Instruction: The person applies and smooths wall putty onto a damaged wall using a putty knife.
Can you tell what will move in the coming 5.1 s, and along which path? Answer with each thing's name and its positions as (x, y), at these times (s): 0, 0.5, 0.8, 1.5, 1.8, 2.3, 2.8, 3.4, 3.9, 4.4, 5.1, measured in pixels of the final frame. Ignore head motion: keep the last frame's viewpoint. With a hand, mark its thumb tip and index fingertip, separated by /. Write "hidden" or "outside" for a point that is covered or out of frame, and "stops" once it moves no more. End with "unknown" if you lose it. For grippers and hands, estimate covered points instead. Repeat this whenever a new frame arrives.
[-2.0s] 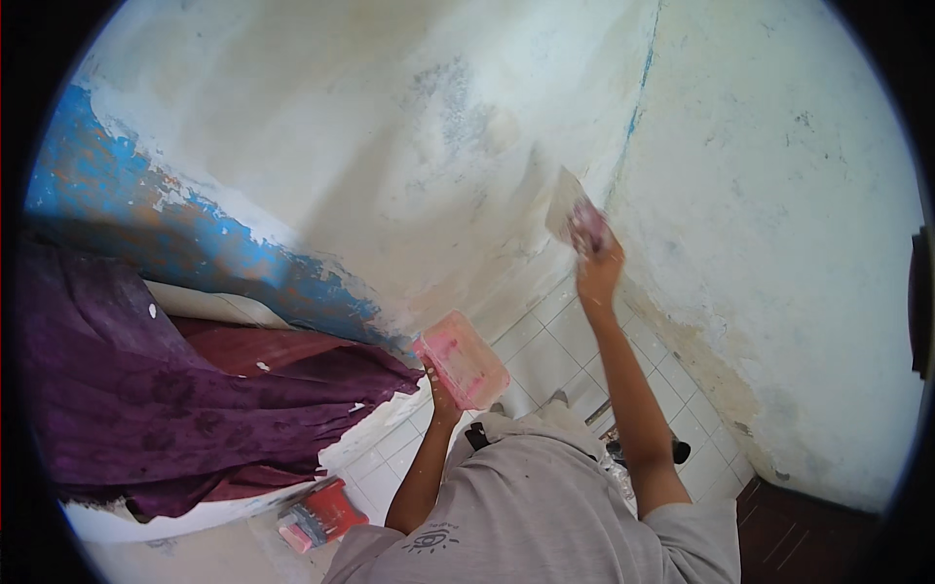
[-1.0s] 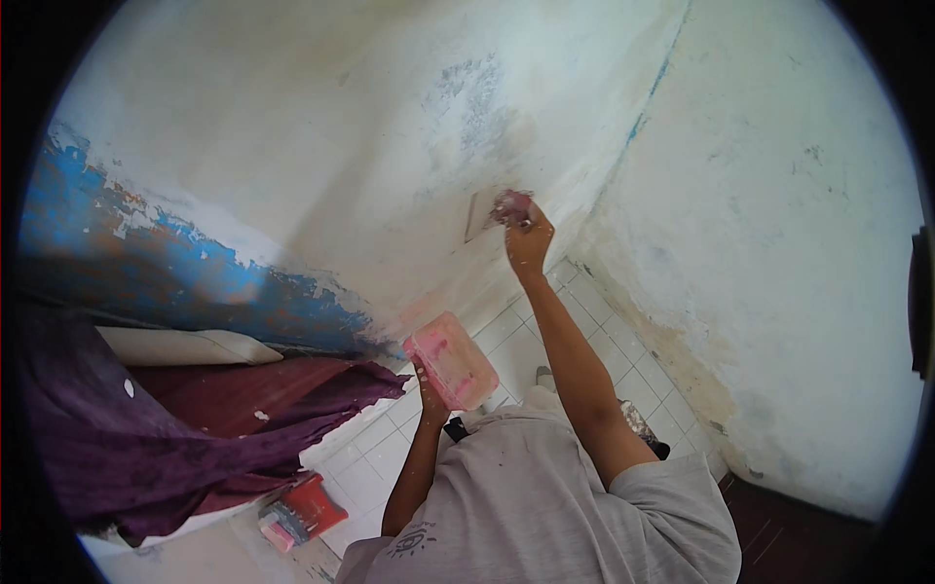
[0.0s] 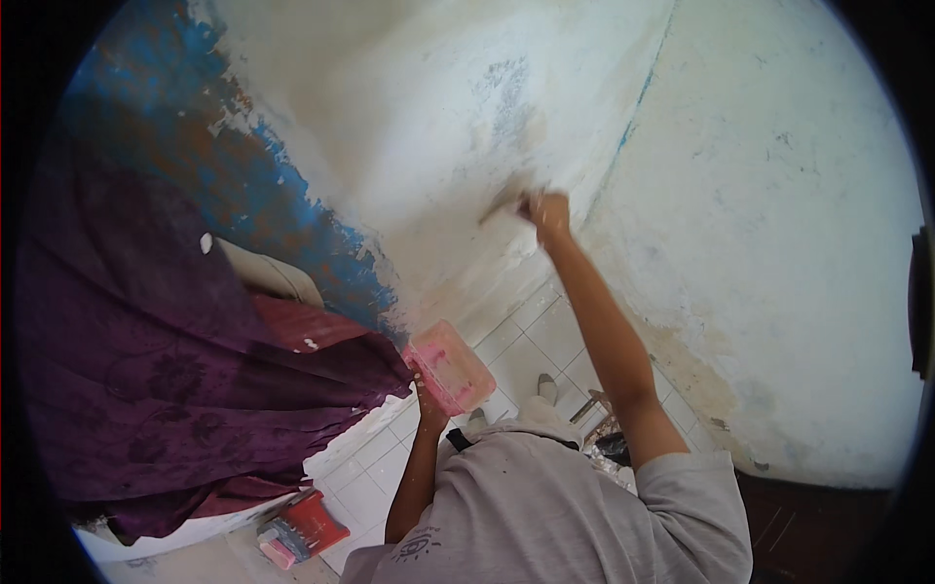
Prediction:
pink-handled putty knife: (511, 204) (506, 219) (586, 117) (582, 437) (614, 473) (688, 468) (649, 422) (642, 429) stops
pink plastic putty tub: (450, 369) (441, 382) (476, 397) (556, 428) (586, 465) (685, 457) (642, 415) (634, 418) stops
black plastic bag: (615, 447) (615, 447) (615, 447) (615, 447) (615, 447) (624, 441) (608, 456) (610, 457) (603, 464) (614, 508) (639, 536)
right hand: (532, 185)/(524, 200) (525, 208)/(520, 211) (605, 143)/(592, 133) (583, 448)/(595, 434) (616, 478)/(630, 463) (685, 473)/(690, 470) (649, 426)/(658, 423) (636, 465)/(653, 456) (614, 480)/(631, 464) (626, 531)/(634, 514) (684, 560)/(682, 563)

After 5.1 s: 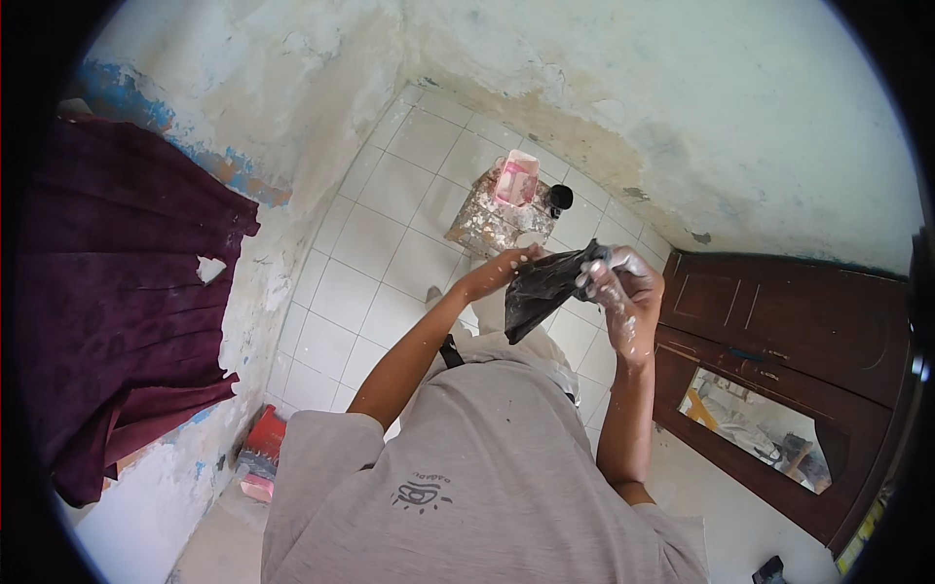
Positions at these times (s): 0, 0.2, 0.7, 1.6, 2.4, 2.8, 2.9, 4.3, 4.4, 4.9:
black plastic bag: (545, 286) (561, 267) (534, 221) (518, 216) (520, 216) (520, 213) (520, 214) (502, 219) (500, 225) (494, 224)
left hand: (521, 252)/(545, 253) (528, 255)/(547, 254) (500, 222)/(504, 223) (495, 217)/(515, 231) (503, 218)/(513, 226) (507, 210)/(514, 220) (506, 212)/(512, 221) (493, 225)/(487, 217) (488, 229)/(484, 217) (480, 227)/(483, 217)
right hand: (592, 266)/(593, 275) (620, 221)/(618, 231) (566, 158)/(561, 165) (529, 172)/(528, 177) (528, 174)/(527, 179) (529, 176)/(526, 179) (530, 175)/(527, 179) (515, 233)/(515, 226) (521, 240)/(524, 230) (521, 263)/(534, 244)

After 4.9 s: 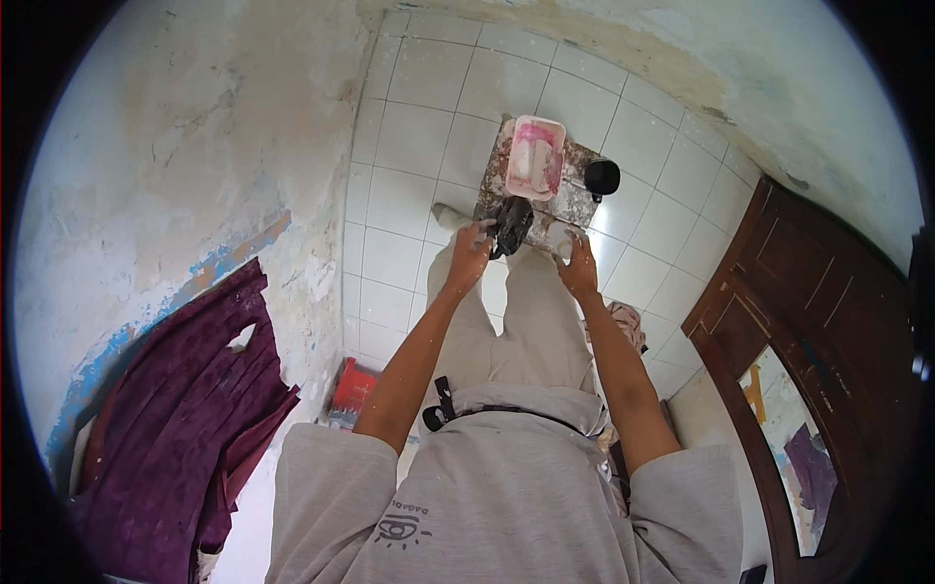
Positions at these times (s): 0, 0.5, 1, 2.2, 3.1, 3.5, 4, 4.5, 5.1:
small clear plastic cup: (561, 238) (549, 231) (539, 211) (542, 212) (539, 202) (540, 202) (563, 222) (540, 202) (535, 192)
left hand: (489, 242)/(493, 223) (522, 235)/(530, 219) (520, 237)/(525, 219) (524, 237)/(526, 219) (527, 237)/(524, 219) (528, 236)/(524, 220) (521, 229)/(518, 210) stops
right hand: (555, 258)/(572, 231) (540, 243)/(556, 215) (529, 223)/(540, 201) (529, 223)/(543, 210) (528, 216)/(553, 196) (533, 218)/(553, 198) (551, 230)/(577, 207) (530, 212)/(549, 192) (532, 201)/(544, 194)

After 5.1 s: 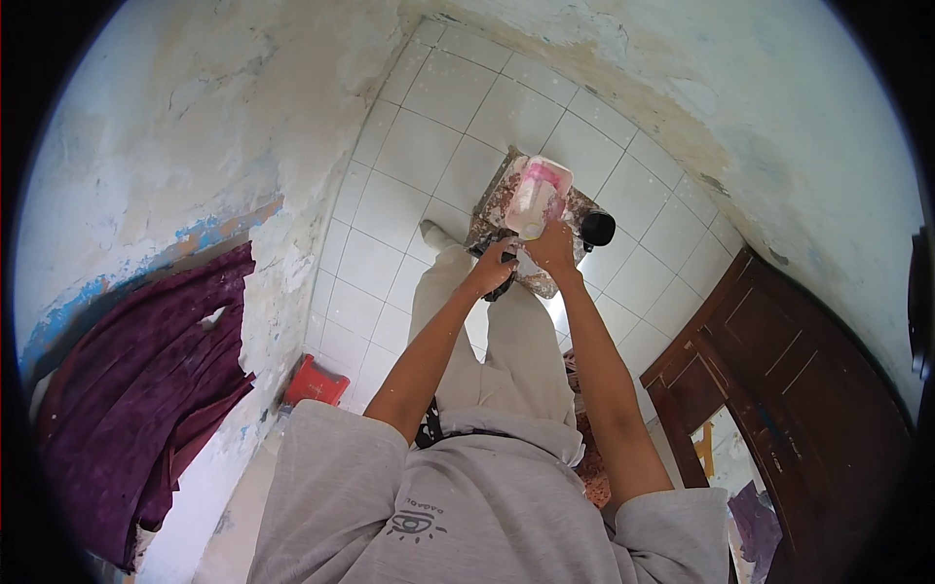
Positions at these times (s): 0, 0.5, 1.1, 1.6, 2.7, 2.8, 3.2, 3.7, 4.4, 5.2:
pink-handled putty knife: (549, 204) (549, 204) (549, 204) (549, 204) (456, 224) (424, 252) (371, 322) (317, 361) (299, 368) (306, 355)
pink plastic putty tub: (538, 194) (538, 194) (538, 194) (541, 197) (353, 276) (337, 297) (283, 363) (262, 382) stops
small clear plastic cup: (532, 231) (531, 229) (555, 264) (562, 261) hidden hidden hidden hidden hidden hidden
left hand: (515, 264)/(511, 238) (516, 263)/(516, 244) (498, 242)/(485, 224) (513, 214)/(508, 193) (307, 268)/(358, 206) (282, 259)/(356, 206) (248, 294)/(321, 258) (252, 318)/(292, 311) (244, 326)/(286, 319) (241, 335)/(290, 302)
right hand: (527, 239)/(540, 234) (526, 238)/(539, 238) (542, 269)/(568, 251) (552, 265)/(576, 245) (465, 274)/(478, 238) (430, 312)/(446, 275) (357, 394)/(350, 376) (301, 420)/(297, 414) (292, 421)/(290, 411) (301, 412)/(297, 402)

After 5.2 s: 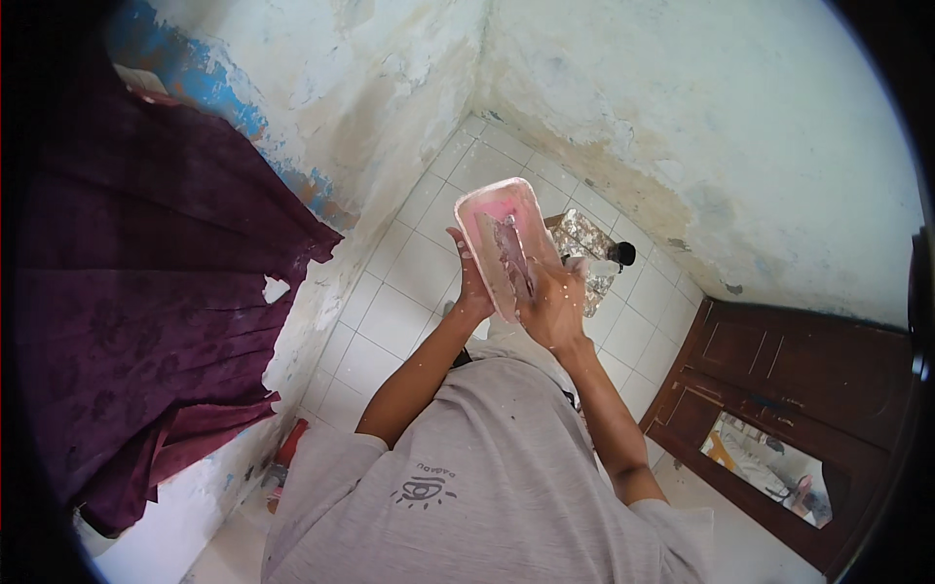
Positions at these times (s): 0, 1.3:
pink plastic putty tub: (507, 247) (489, 255)
right hand: (526, 281)/(524, 272) (538, 283)/(543, 287)

